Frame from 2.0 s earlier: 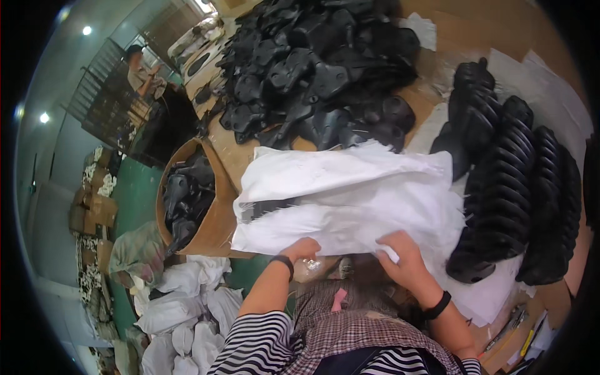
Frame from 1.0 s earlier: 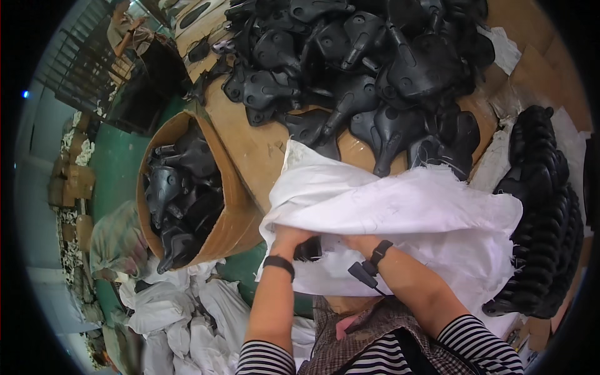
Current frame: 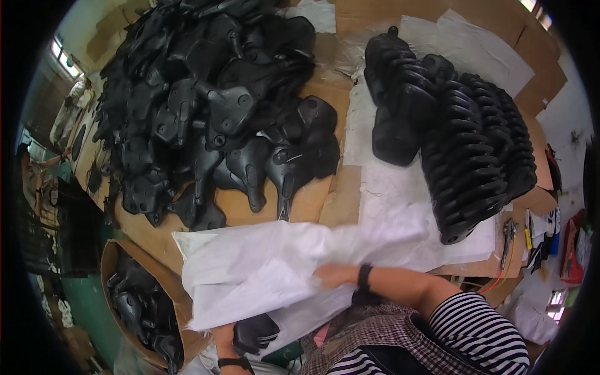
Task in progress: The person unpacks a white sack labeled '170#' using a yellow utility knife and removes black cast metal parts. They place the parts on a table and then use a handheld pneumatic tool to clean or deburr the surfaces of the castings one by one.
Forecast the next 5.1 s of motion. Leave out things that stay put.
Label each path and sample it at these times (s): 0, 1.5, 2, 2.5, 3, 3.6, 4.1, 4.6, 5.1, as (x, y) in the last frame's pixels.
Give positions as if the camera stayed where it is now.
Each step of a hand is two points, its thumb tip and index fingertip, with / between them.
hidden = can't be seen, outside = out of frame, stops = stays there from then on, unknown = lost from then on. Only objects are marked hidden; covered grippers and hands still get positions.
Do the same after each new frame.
white woven sack: (286, 272) (347, 299) (352, 298) (339, 305) outside hidden hidden hidden hidden
metal pneumatic spray gun: (508, 238) (508, 238) (508, 238) (508, 238) (507, 234) (505, 229) (513, 240) (511, 303) (505, 310)
black saddle-shaped part: (255, 333) (398, 157) (407, 160) stops
left hand: (234, 314)/(217, 303) (396, 179)/(370, 152) (403, 179)/(368, 149) (364, 336)/(333, 310) outside (271, 341)/(272, 341) (291, 277)/(289, 274) (303, 188)/(302, 188) (385, 155)/(371, 143)
right hand: (321, 286)/(315, 280) (372, 327)/(372, 323) (371, 322)/(370, 317) (377, 301)/(371, 295) (378, 360)/(358, 358) (497, 243)/(506, 231) (506, 248)/(515, 238) (495, 317)/(503, 292) (489, 325)/(501, 300)

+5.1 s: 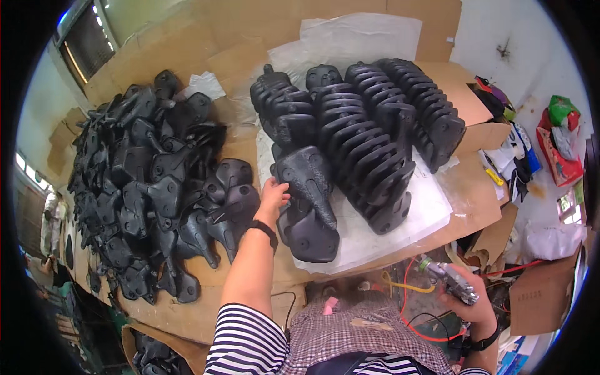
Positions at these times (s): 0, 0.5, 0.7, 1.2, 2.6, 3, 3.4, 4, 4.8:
metal pneumatic spray gun: (450, 279) (436, 288) (429, 289) (444, 290) (425, 292) (421, 291) (426, 274) (429, 247) (393, 274)
black saddle-shaped part: (306, 178) (186, 133) (142, 177) hidden hidden hidden hidden hidden hidden
black saddle-shaped part: (312, 237) (312, 237) (312, 234) (316, 220) hidden hidden hidden hidden hidden
black saddle-shaped part: hidden (302, 176) (302, 176) (302, 176) (294, 179) (196, 166) (167, 158) stops
black saddle-shaped part: hidden hidden hidden hidden (299, 218) (299, 218) (301, 216) (215, 166) hidden
black saddle-shaped part: hidden hidden hidden hidden hidden (292, 171) (292, 171) (292, 171) (217, 138)
left hand: (287, 185)/(276, 179) (220, 181)/(223, 180) (294, 244)/(291, 246) (300, 241)/(302, 239) (277, 186)/(275, 186) (228, 195)/(227, 196) (293, 233)/(292, 231) (204, 189)/(208, 187) (213, 163)/(210, 160)
right hand: (442, 299)/(445, 268) (429, 310)/(432, 276) (424, 311)/(426, 277) (437, 313)/(442, 276) (423, 321)/(426, 282) (419, 319)/(419, 283) (428, 302)/(431, 265) (425, 280)/(430, 243) (391, 302)/(393, 270)

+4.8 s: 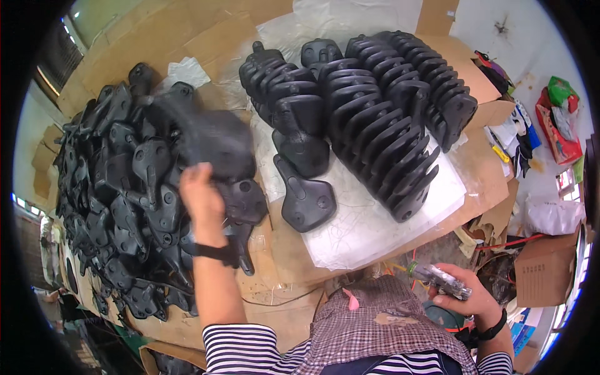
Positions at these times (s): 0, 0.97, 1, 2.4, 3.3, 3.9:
metal pneumatic spray gun: (442, 280) (446, 255) (442, 256) (473, 220) (438, 231) (475, 201)
black saddle-shaped part: (307, 199) (271, 184) (269, 180) hidden hidden hidden
black saddle-shaped part: hidden hidden hidden hidden (288, 139) (239, 114)
left hand: (207, 165)/(204, 162) (260, 202)/(259, 191) (259, 195)/(258, 184) (243, 146)/(230, 137) (256, 143)/(252, 136) (219, 132)/(221, 121)
right hand: (435, 303)/(432, 269) (440, 275)/(442, 238) (434, 278)/(435, 245) (468, 242)/(463, 208) (432, 255)/(432, 217) (466, 226)/(468, 187)

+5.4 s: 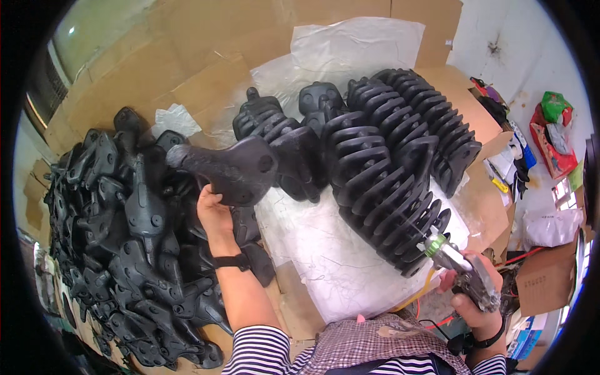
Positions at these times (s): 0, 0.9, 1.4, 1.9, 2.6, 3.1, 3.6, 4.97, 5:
metal pneumatic spray gun: (464, 270) (463, 270) (427, 262) (410, 265) (438, 253) (420, 244) (421, 243) (521, 306) (524, 307)
black saddle-shaped part: (234, 171) (124, 156) hidden hidden hidden hidden hidden hidden hidden
black saddle-shaped part: hidden (296, 172) (278, 158) (275, 150) hidden hidden hidden hidden hidden
black saddle-shaped part: hidden hidden hidden hidden (297, 168) (260, 161) (272, 150) hidden hidden
left hand: (220, 198)/(219, 181) (175, 184)/(186, 178) (269, 182)/(266, 171) (279, 168)/(270, 159) (264, 180)/(256, 177) (243, 181)/(239, 171) (253, 157)/(252, 150) (381, 267)/(373, 260) (384, 265)/(375, 257)
right hand: (446, 299)/(455, 255) (444, 296)/(454, 254) (419, 283)/(420, 247) (405, 286)/(404, 254) (425, 285)/(433, 240) (415, 269)/(414, 231) (414, 267)/(415, 233) (515, 323)/(519, 299) (518, 323)/(522, 299)

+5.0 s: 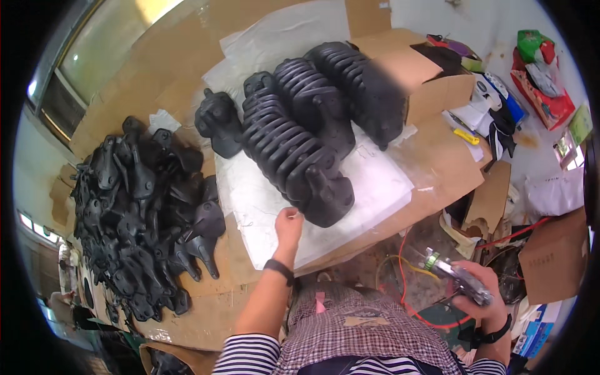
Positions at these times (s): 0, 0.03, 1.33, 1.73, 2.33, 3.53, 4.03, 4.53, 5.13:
metal pneumatic spray gun: (459, 278) (465, 280) (421, 270) (414, 263) (373, 285) (445, 280) (433, 277) (437, 267) (435, 284)
pair of black saddle-shaped parts: (327, 197) (327, 197) (255, 249) (205, 294) (200, 292) hidden hidden hidden hidden
black saddle-shaped part: hidden hidden (318, 192) (318, 192) (318, 192) (330, 199) hidden hidden hidden
black saddle-shaped part: hidden hidden hidden hidden hidden hidden hidden (302, 193) (317, 190)
left hand: (299, 216)/(293, 209) (303, 215)/(297, 208) (249, 269)/(239, 256) (203, 301)/(203, 298) (211, 305)/(204, 301) (311, 215)/(310, 206) (304, 202)/(298, 194) (117, 247)/(122, 238) (315, 200)/(312, 190)
right hand: (450, 304)/(455, 266) (453, 306)/(459, 266) (416, 286)/(414, 259) (409, 281)/(406, 251) (379, 306)/(362, 278) (436, 300)/(441, 270) (430, 297)/(431, 269) (431, 288)/(433, 254) (428, 302)/(431, 273)

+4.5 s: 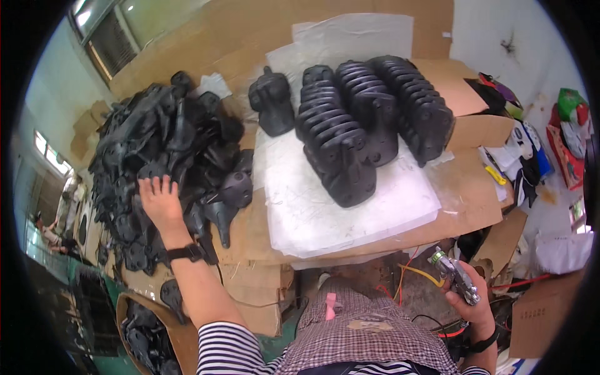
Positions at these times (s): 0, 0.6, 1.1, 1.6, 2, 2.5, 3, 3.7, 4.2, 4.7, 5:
metal pneumatic spray gun: (456, 277) (449, 295) (445, 278) (413, 256) (401, 254) (471, 259) (463, 253) (456, 246) (440, 260) (438, 269) (434, 261)
black saddle-shaped part: (352, 179) (367, 179) hidden hidden hidden hidden hidden hidden hidden hidden hidden
black saddle-shaped part: hidden hidden (342, 164) (311, 192) hidden hidden hidden hidden hidden hidden hidden
black saddle-shaped part: hidden hidden hidden hidden (347, 172) (347, 172) (302, 146) (325, 177) (374, 197) (355, 199) (169, 138)
black saddle-shaped part: hidden hidden hidden hidden hidden hidden hidden (389, 206) (398, 207) (378, 200) hidden
left hand: (143, 181)/(150, 175) (352, 195)/(351, 186) (318, 173)/(319, 160) (288, 214)/(281, 205) (143, 172)/(134, 176) (317, 179)/(311, 172) (284, 162)/(286, 150) (303, 175)/(300, 167) (384, 231)/(389, 214) (358, 225)/(360, 213) (176, 164)/(171, 163)
right hand: (446, 296)/(454, 264) (439, 311)/(447, 284) (436, 296)/(444, 268) (408, 272)/(407, 248) (400, 271)/(397, 243) (458, 280)/(466, 247) (450, 272)/(459, 238) (445, 266)/(451, 231) (428, 278)/(438, 248) (428, 285)/(437, 259) (427, 277)/(433, 250)

